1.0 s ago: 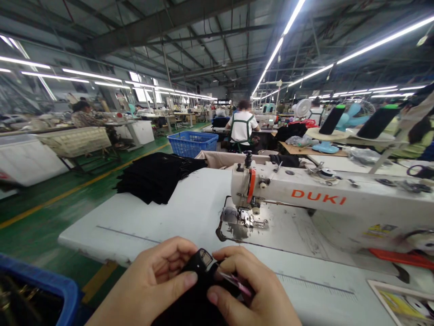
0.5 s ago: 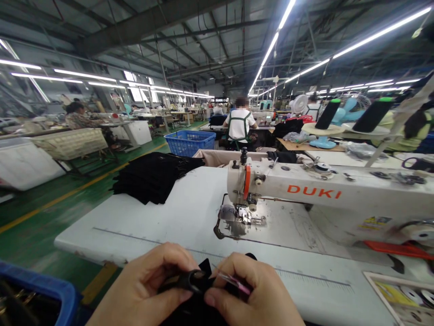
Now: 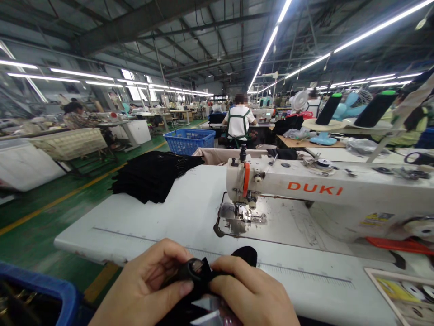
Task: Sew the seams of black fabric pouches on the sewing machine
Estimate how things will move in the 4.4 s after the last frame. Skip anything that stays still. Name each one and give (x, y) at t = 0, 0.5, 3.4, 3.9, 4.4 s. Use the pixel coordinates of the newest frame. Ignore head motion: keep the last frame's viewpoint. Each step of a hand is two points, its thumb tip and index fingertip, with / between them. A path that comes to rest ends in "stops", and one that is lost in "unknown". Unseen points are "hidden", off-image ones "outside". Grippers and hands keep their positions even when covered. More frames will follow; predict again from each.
black fabric pouch: (193, 299) (200, 301) (208, 236) stops
pink thread snips: (237, 280) (241, 279) (301, 216) stops
left hand: (194, 282)/(189, 269) (198, 272)/(191, 268) (234, 206)/(237, 206) (227, 222)/(237, 220) (230, 221)/(238, 218)

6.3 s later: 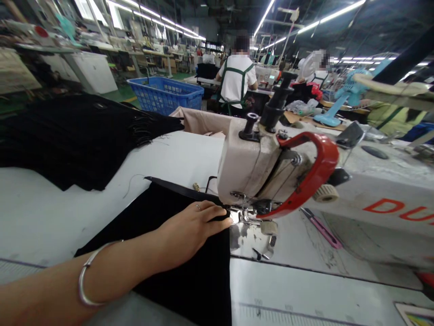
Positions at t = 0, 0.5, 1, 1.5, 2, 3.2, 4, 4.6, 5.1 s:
black fabric pouch: (173, 254) (171, 250) (172, 248) (172, 246) (172, 246) (177, 242) (175, 241) (171, 238) (175, 225)
left hand: (211, 231)/(235, 224) (209, 228)/(233, 224) (207, 227)/(232, 221) (207, 226)/(232, 222) (208, 226)/(232, 222) (175, 251)/(194, 230) (169, 280)/(204, 261) (186, 300)/(221, 281) (209, 285)/(223, 260)

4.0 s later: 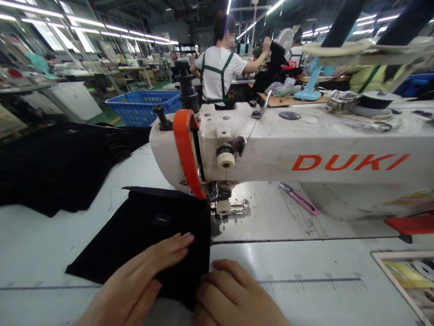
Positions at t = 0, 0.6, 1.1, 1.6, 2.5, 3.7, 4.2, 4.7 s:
black fabric pouch: (155, 240) (157, 240) (158, 226) (157, 226) (157, 210) (160, 174) (156, 172) (159, 212)
left hand: (156, 276)/(185, 253) (178, 292)/(209, 269) (199, 275)/(211, 250) (186, 282)/(209, 275) (195, 263)/(208, 259) (203, 201)/(210, 204) (199, 191)/(211, 191) unknown
right hand: (203, 292)/(198, 309) (207, 294)/(196, 311) (211, 272)/(201, 285) (211, 291)/(205, 294) (215, 270)/(202, 268) (236, 202)/(235, 203) (238, 214)/(229, 212) (234, 216)/(227, 219)

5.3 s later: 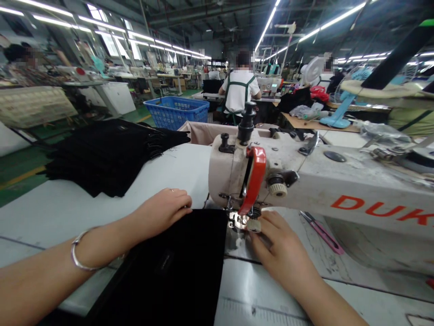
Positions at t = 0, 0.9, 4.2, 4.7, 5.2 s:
black fabric pouch: (176, 270) (192, 266) (175, 276) (164, 285) (164, 287)
left hand: (192, 210)/(190, 213) (168, 229)/(169, 208) outside unknown
right hand: (259, 232)/(250, 232) (250, 254)/(239, 236) outside outside/(197, 324) (233, 274)/(212, 253)

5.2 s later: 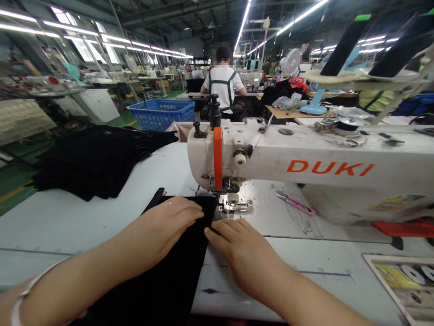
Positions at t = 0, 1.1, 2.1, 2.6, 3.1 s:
black fabric pouch: (163, 263) (151, 230) (176, 251) (164, 265) (171, 270)
left hand: (185, 227)/(203, 222) (192, 204)/(203, 208) (209, 237)/(220, 220) unknown
right hand: (224, 247)/(205, 233) (244, 220)/(239, 217) (228, 225)/(217, 222) (220, 263)/(214, 243) (201, 306)/(213, 280)

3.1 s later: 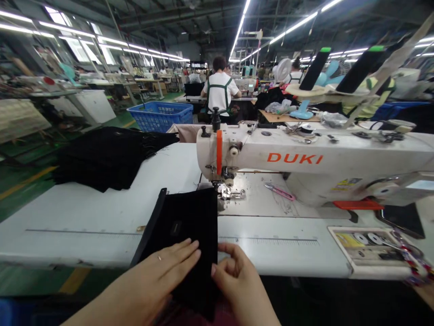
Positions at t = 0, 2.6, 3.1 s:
black fabric pouch: (182, 240) (186, 200) (188, 186)

